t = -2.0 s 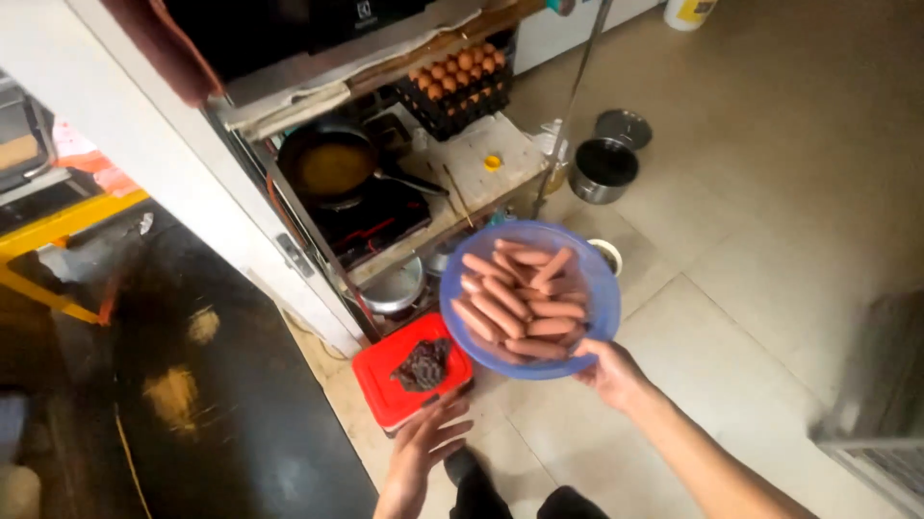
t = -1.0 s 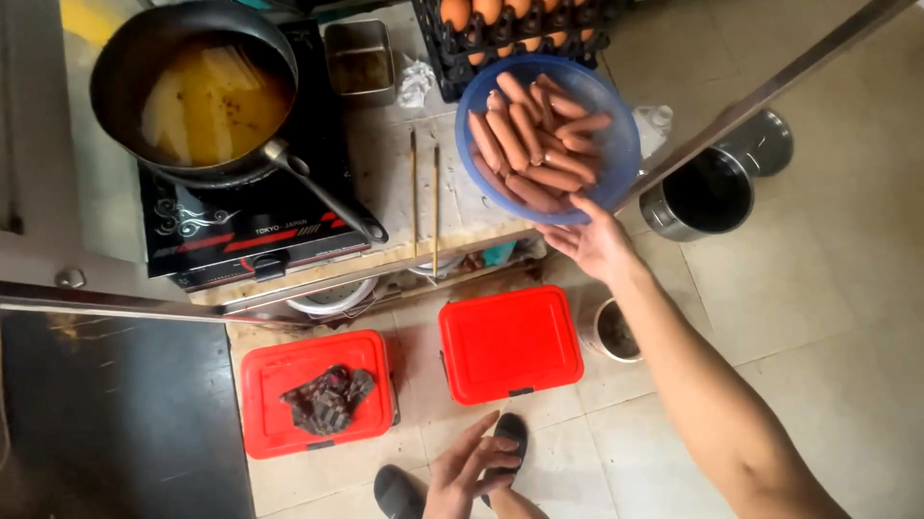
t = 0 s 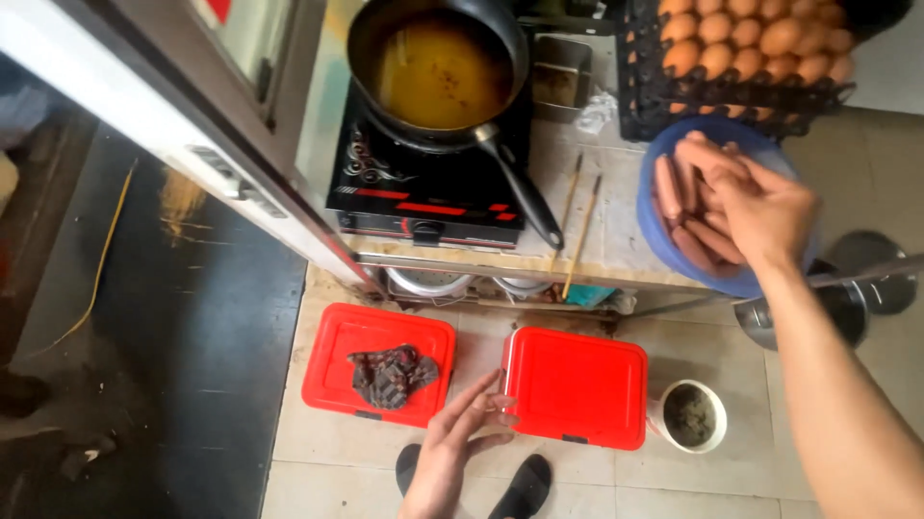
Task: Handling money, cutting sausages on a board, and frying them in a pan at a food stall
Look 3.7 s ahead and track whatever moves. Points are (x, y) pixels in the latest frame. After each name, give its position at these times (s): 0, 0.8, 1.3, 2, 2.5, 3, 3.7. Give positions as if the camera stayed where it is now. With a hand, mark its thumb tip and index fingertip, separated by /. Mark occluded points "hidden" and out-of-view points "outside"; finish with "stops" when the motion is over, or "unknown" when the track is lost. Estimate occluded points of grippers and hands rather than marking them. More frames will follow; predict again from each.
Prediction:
pair of raw sausages: (710, 159) (400, 100) (419, 103) stops
left hand: (486, 403)/(499, 374) (431, 401)/(450, 373) (493, 338)/(513, 321) (456, 370)/(475, 353) (365, 290)/(398, 292) (172, 105)/(189, 102) (182, 31)/(205, 94)
right hand: (696, 164)/(712, 146) (424, 96)/(434, 97) (515, 176)/(510, 184) (518, 176)/(516, 161) (557, 181)/(544, 196) (654, 200)/(675, 139) (708, 164)/(720, 152)

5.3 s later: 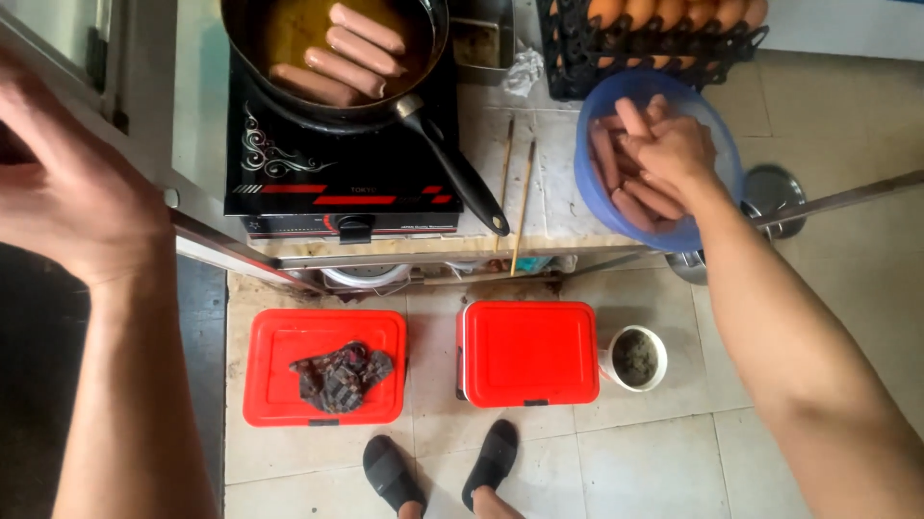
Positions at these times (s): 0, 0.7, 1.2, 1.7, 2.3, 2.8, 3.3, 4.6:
pair of raw sausages: hidden hidden hidden (631, 144) outside (392, 7) stops
pair of raw sausages: hidden hidden hidden hidden hidden hidden (652, 121) outside
right hand: (625, 140)/(644, 141) (606, 159)/(619, 135) (658, 120)/(614, 130) (619, 123)/(651, 108) outside outside (653, 109)/(658, 130) outside

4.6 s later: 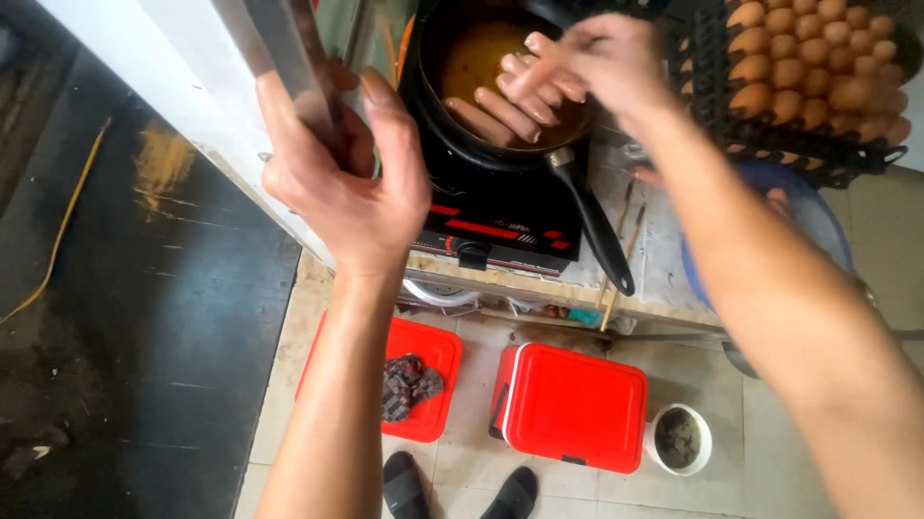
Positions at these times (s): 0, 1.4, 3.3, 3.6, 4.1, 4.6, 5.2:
pair of raw sausages: (546, 65) (572, 64) (466, 64) stops
pair of raw sausages: hidden hidden (773, 269) (784, 265) (601, 35) (533, 27) (536, 26)
left hand: (364, 85)/(351, 104) (367, 92)/(349, 145) (366, 94)/(350, 113) (362, 87)/(340, 99) (368, 106)/(349, 129) (368, 101)/(354, 147) (372, 98)/(356, 134)
right hand: (553, 46)/(563, 38) (581, 58)/(564, 58) (732, 288)/(716, 253) (816, 317)/(782, 304) (621, 5)/(628, 52) (548, 5)/(551, 4) (567, 35)/(551, 34)

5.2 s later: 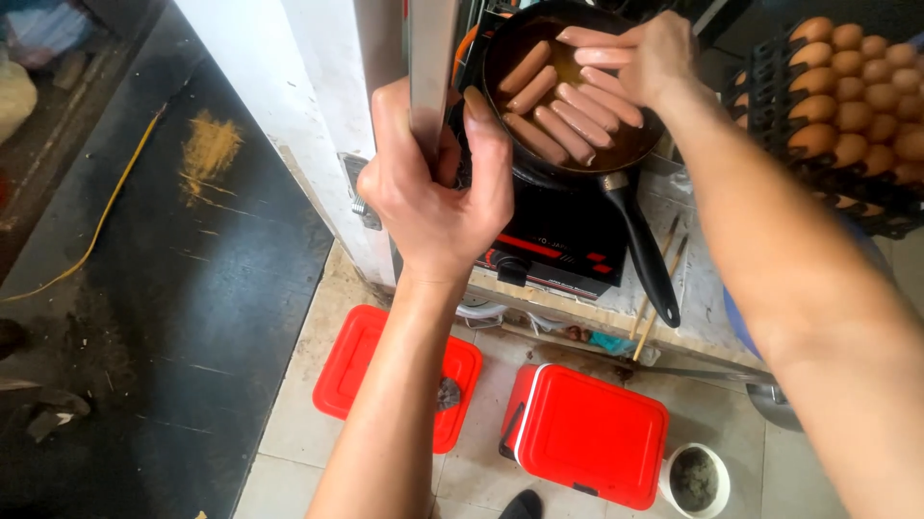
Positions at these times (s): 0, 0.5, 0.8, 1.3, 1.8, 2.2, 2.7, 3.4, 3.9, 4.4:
raw sausage: hidden hidden hidden (781, 324) (763, 163) (650, 113) (645, 107) (668, 94) (662, 90) (650, 92)
left hand: (472, 99)/(448, 133) (462, 102)/(441, 145) (442, 100)/(366, 57) (452, 94)/(427, 100) (451, 88)/(429, 117) (452, 93)/(431, 138) (445, 99)/(435, 127) stops
right hand: (628, 58)/(612, 55) (672, 56)/(647, 30) (851, 179)/(843, 170) (776, 324)/(774, 329) (791, 155)/(800, 187) (682, 97)/(638, 103) (675, 93)/(639, 97) (683, 85)/(653, 84) (680, 84)/(646, 94) (664, 91)/(666, 96)

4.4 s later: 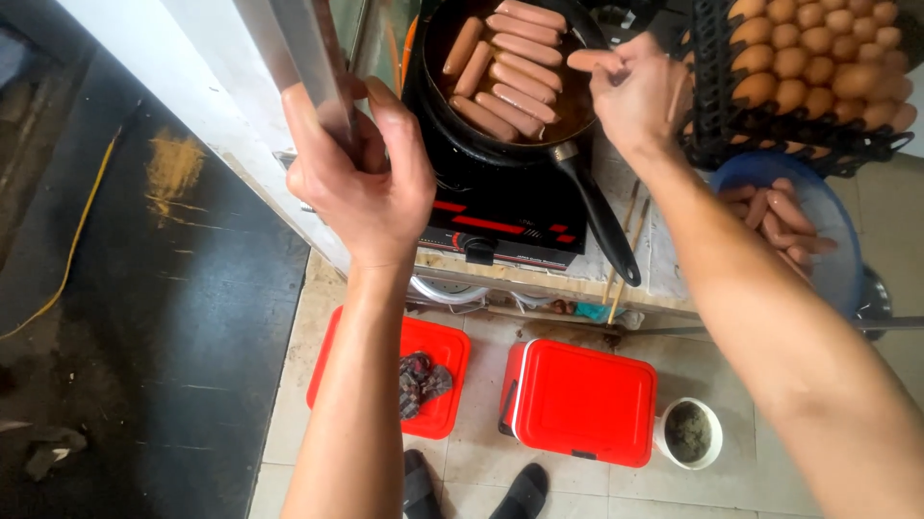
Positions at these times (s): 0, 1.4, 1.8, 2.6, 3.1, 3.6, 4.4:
raw sausage: (595, 61) (570, 62) stops
raw sausage: hidden (751, 185) (573, 100) (530, 114) (574, 82) (566, 58) (562, 101)
left hand: (373, 92)/(365, 116) (369, 89)/(361, 115) (363, 92)/(355, 135) (374, 93)/(361, 127) (367, 96)/(358, 138) stops
right hand: (608, 58)/(611, 63) (765, 180)/(780, 178) (571, 93)/(560, 111) (534, 103)/(535, 121) (571, 68)/(572, 88) (575, 51)/(566, 80) (570, 84)/(570, 85)

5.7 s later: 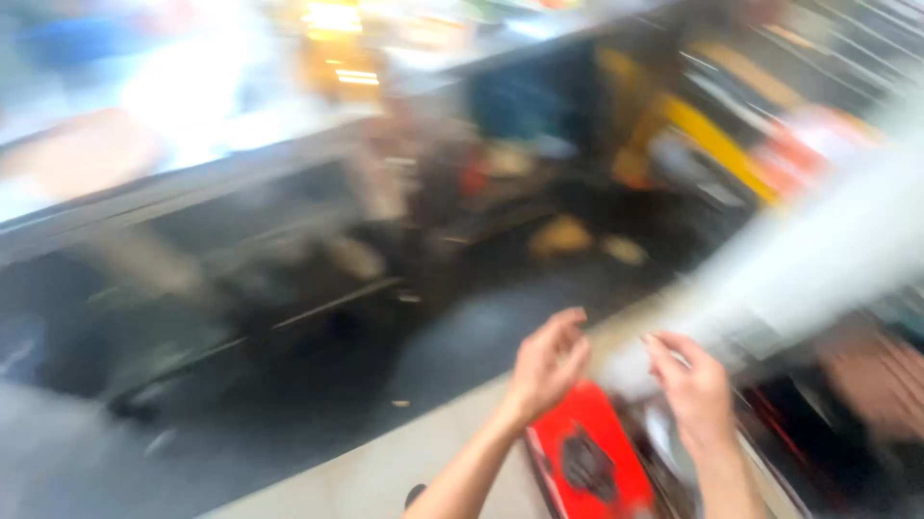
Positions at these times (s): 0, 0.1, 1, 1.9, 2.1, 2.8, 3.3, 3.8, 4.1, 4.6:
kitchen knife with wooden handle: hidden (204, 112) (219, 91) (50, 80) (56, 78) (22, 64) outside outside outside (1, 67)
fried sausage: hidden hidden outside outside outside outside stops
left hand: (577, 335)/(572, 306) (478, 359)/(477, 335) outside/(6, 229) outside (3, 120)/outside (104, 136)/(98, 127) (115, 142)/(109, 129) stops
right hand: (640, 342)/(640, 333) (562, 306)/(560, 304) (241, 145)/(254, 119) (111, 138)/(134, 122) (118, 138)/(138, 119) (110, 128)/(127, 141) (85, 125)/(110, 134) (82, 132)/(107, 139) (85, 135)/(110, 142) (91, 145)/(117, 152)

